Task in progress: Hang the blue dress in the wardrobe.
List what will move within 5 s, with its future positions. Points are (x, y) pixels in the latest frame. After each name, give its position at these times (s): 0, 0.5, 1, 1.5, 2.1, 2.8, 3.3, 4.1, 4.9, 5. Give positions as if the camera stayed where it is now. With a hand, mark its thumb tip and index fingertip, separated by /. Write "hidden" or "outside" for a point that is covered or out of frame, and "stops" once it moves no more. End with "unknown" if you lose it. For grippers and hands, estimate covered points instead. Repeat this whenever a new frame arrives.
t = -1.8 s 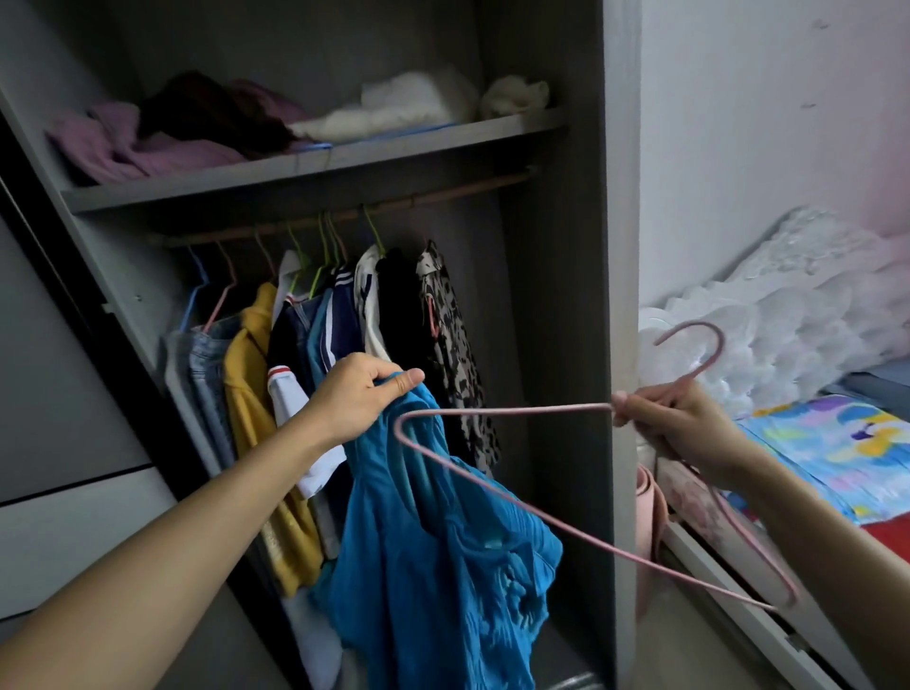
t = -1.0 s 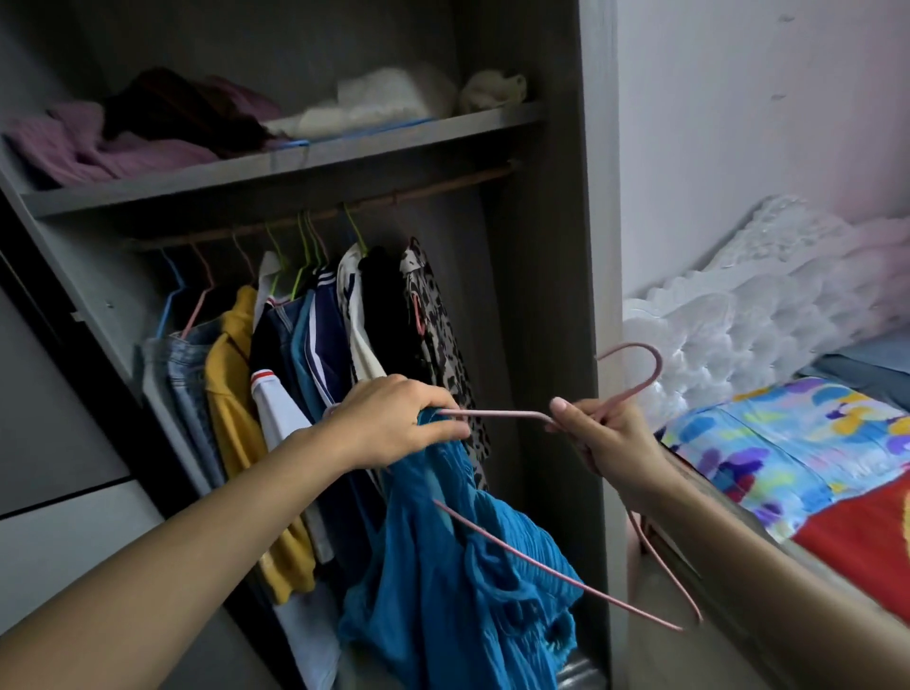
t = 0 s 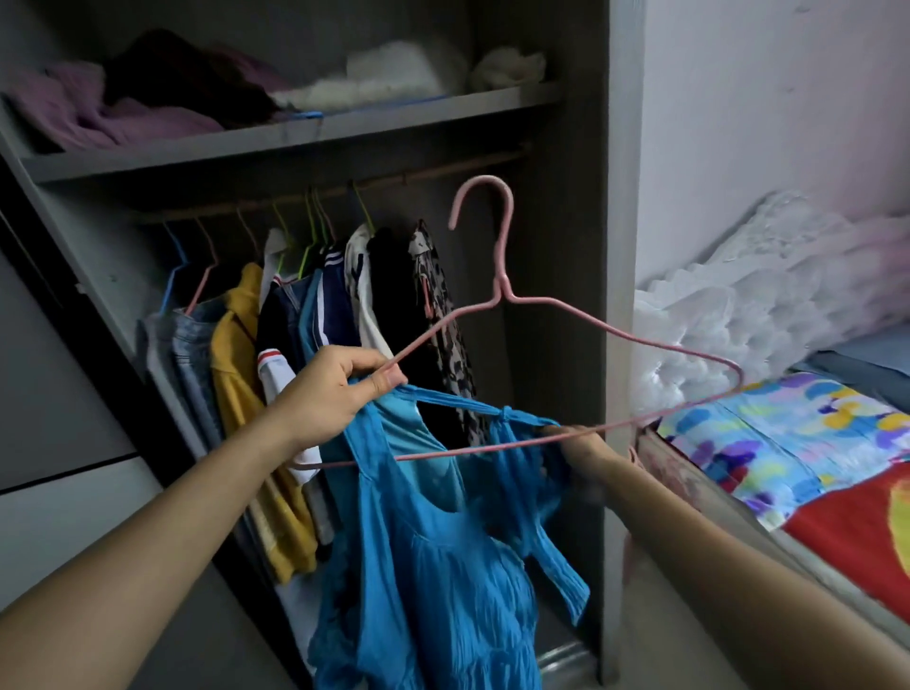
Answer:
blue dress: (434, 576) (400, 580) (403, 576) (464, 557) (526, 555) (511, 561) (514, 563) (498, 546) (548, 465) (535, 439)
pink wire hanger: (505, 327) (449, 328) (474, 281) (424, 347) (471, 365) (428, 420) (423, 428) (471, 373) (524, 279) (499, 261)
left hand: (403, 372)/(409, 385) (359, 383)/(368, 396) (377, 351)/(389, 366) (341, 410)/(337, 434) (399, 428)/(386, 448) (423, 391)/(407, 441) (416, 402)/(387, 444) (396, 392)/(389, 407) (396, 359)/(394, 352) (398, 350)/(397, 347)
right hand: (533, 433)/(528, 448) (570, 470)/(582, 464) (476, 476)/(482, 508) (575, 412)/(565, 423) (653, 385)/(717, 322) (628, 431)/(625, 430) (608, 417)/(601, 414) (546, 379)/(547, 388) (565, 309)/(560, 319) (530, 283)/(529, 291)

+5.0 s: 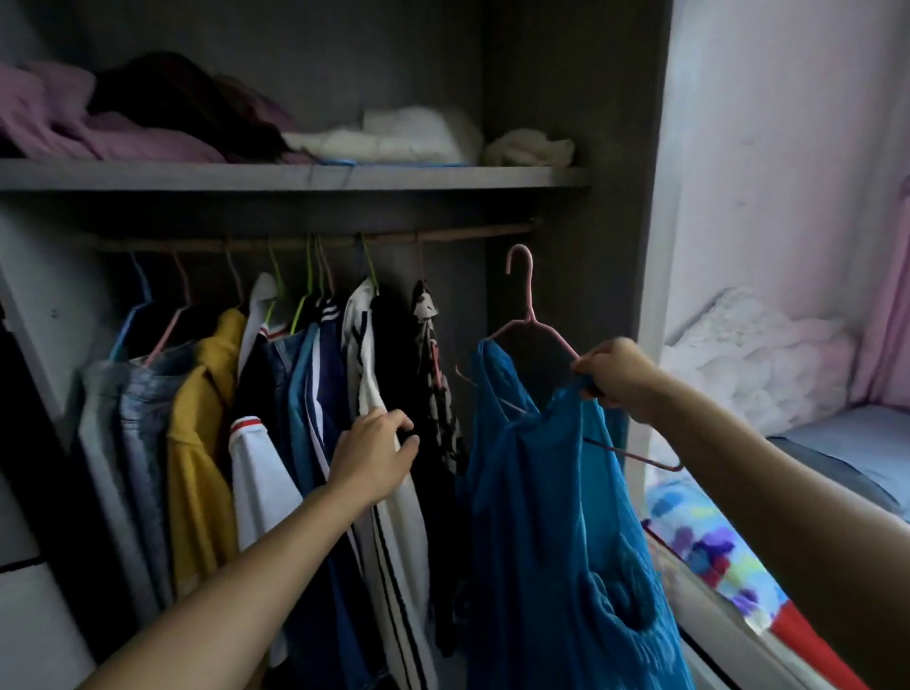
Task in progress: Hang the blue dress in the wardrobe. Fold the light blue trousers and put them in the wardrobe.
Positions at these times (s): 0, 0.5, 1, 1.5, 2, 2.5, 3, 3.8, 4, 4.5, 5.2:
blue dress: (555, 541) (495, 427) (491, 433) (491, 433) hidden hidden hidden hidden hidden hidden hidden
pink wire hanger: (533, 339) (487, 277) (486, 297) (486, 297) hidden hidden hidden hidden hidden hidden hidden
left hand: (418, 432)/(413, 427) (401, 364)/(397, 360) (411, 342)/(412, 341) (687, 455)/(678, 454) outside outside outside outside outside (852, 600)/(861, 604) outside
right hand: (574, 367)/(573, 376) (494, 287)/(495, 292) (497, 309)/(511, 305) (827, 499)/(826, 496) outside outside outside outside outside outside/(901, 680) outside

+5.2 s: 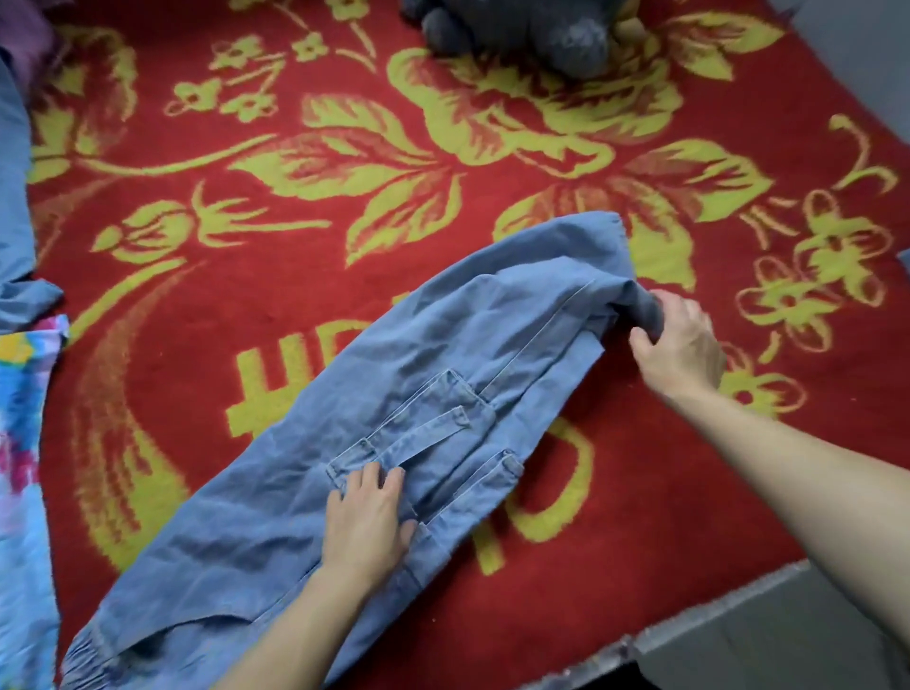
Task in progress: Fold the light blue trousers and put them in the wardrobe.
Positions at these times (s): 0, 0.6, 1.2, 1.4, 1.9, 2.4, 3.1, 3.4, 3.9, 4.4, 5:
light blue trousers: (398, 434) (423, 403) (418, 414) (420, 423) (425, 430) (422, 425) (459, 442) (464, 437) (473, 447) (373, 526) (384, 533)
left hand: (410, 547)/(392, 497) (285, 376)/(276, 370) (540, 513)/(522, 448) (515, 478)/(517, 436) (560, 447)/(539, 431) (339, 364)/(327, 357) (500, 541)/(492, 521) (525, 500)/(507, 484) (305, 589)/(295, 571) outside outside
right hand: (637, 331)/(656, 296) (584, 126)/(557, 110) (611, 235)/(628, 231) (646, 199)/(665, 200) (682, 260)/(692, 240) (509, 314)/(515, 299) (686, 194)/(685, 202) (728, 327)/(790, 302) (523, 429)/(512, 393) (284, 679)/(264, 620) (321, 632)/(312, 575)

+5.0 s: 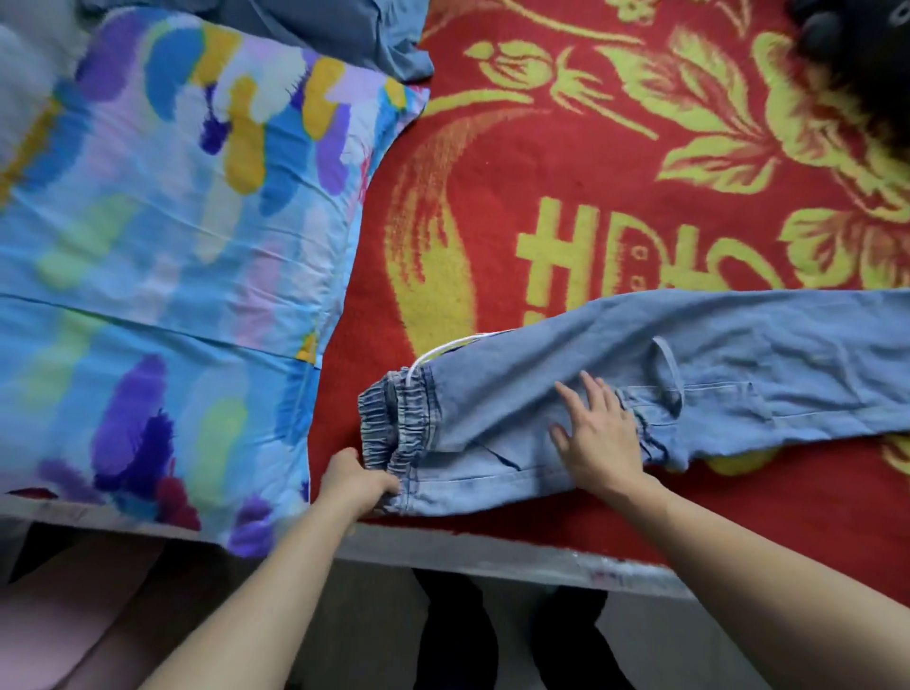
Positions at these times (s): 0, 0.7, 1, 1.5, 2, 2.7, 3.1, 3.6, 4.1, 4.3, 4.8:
light blue trousers: (647, 384) (788, 386) outside outside outside outside outside (859, 348) outside outside outside
left hand: (403, 487)/(386, 471) (533, 379)/(519, 358) (847, 336)/(829, 315) outside (857, 357)/(844, 323) (700, 326)/(694, 317) (779, 300)/(738, 276) (760, 343)/(711, 311) (784, 386)/(725, 367) (802, 525)/(728, 514) outside
right hand: (555, 429)/(563, 386) (629, 458)/(636, 425) (815, 447)/(817, 436) outside outside (894, 335)/(903, 286) (858, 338)/(834, 324) (791, 356)/(793, 320) (850, 380)/(850, 337) (872, 469)/(849, 410) outside

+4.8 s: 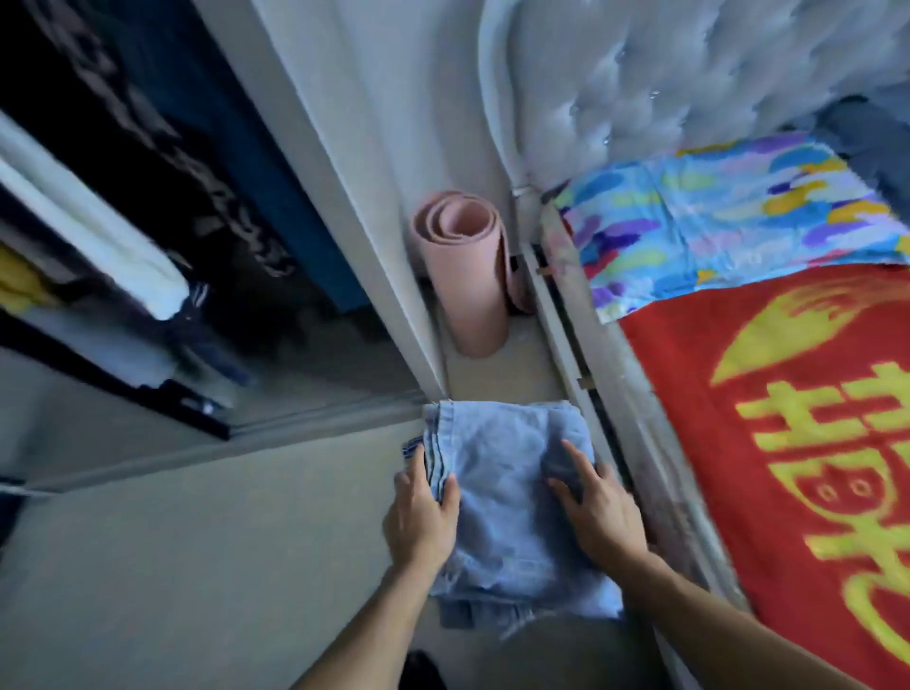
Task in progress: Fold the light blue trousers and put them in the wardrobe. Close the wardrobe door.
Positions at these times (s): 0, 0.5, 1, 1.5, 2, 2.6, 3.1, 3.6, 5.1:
light blue trousers: (512, 509) (174, 481) (261, 398) (311, 372) (308, 361) (299, 358) (299, 358) (299, 358) hidden
grey sliding wardrobe door: (78, 413) (78, 413) (78, 413) (78, 413) (78, 413) (78, 413) (78, 413) (78, 413) outside
left hand: (448, 474)/(416, 444) (169, 464)/(145, 448) (255, 400)/(241, 392) (296, 365)/(290, 360) (302, 352)/(298, 342) (299, 381)/(297, 379) (281, 435)/(284, 436) (114, 409)/(118, 410) outside
right hand: (550, 480)/(563, 440) (263, 452)/(280, 418) (310, 396)/(323, 378) (334, 359)/(340, 344) (318, 357)/(331, 342) (346, 377)/(354, 374) (330, 443)/(339, 441) (196, 422)/(213, 413) outside

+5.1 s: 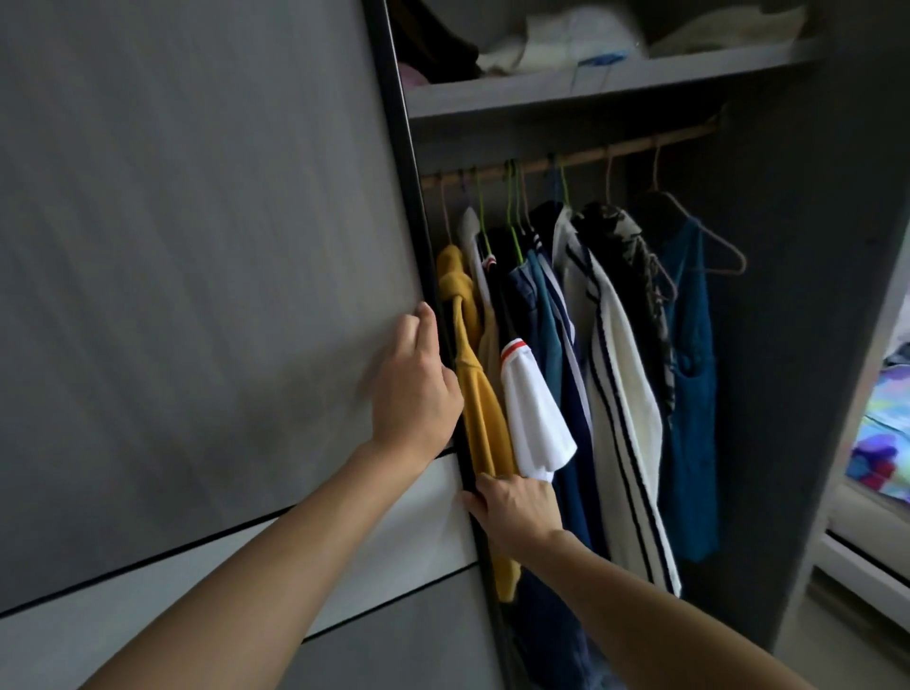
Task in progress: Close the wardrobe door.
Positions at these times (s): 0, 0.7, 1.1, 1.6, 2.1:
grey sliding wardrobe door: (213, 341) (442, 269) (527, 267) (579, 255) (604, 257)
left hand: (434, 361)/(422, 305) (608, 323)/(622, 295) (671, 301)/(674, 288) (707, 296)/(713, 271) (747, 285)/(753, 259)
right hand: (460, 486)/(484, 496) (652, 410)/(666, 424) (743, 383)/(758, 395) (768, 361)/(788, 359) (782, 349)/(809, 351)

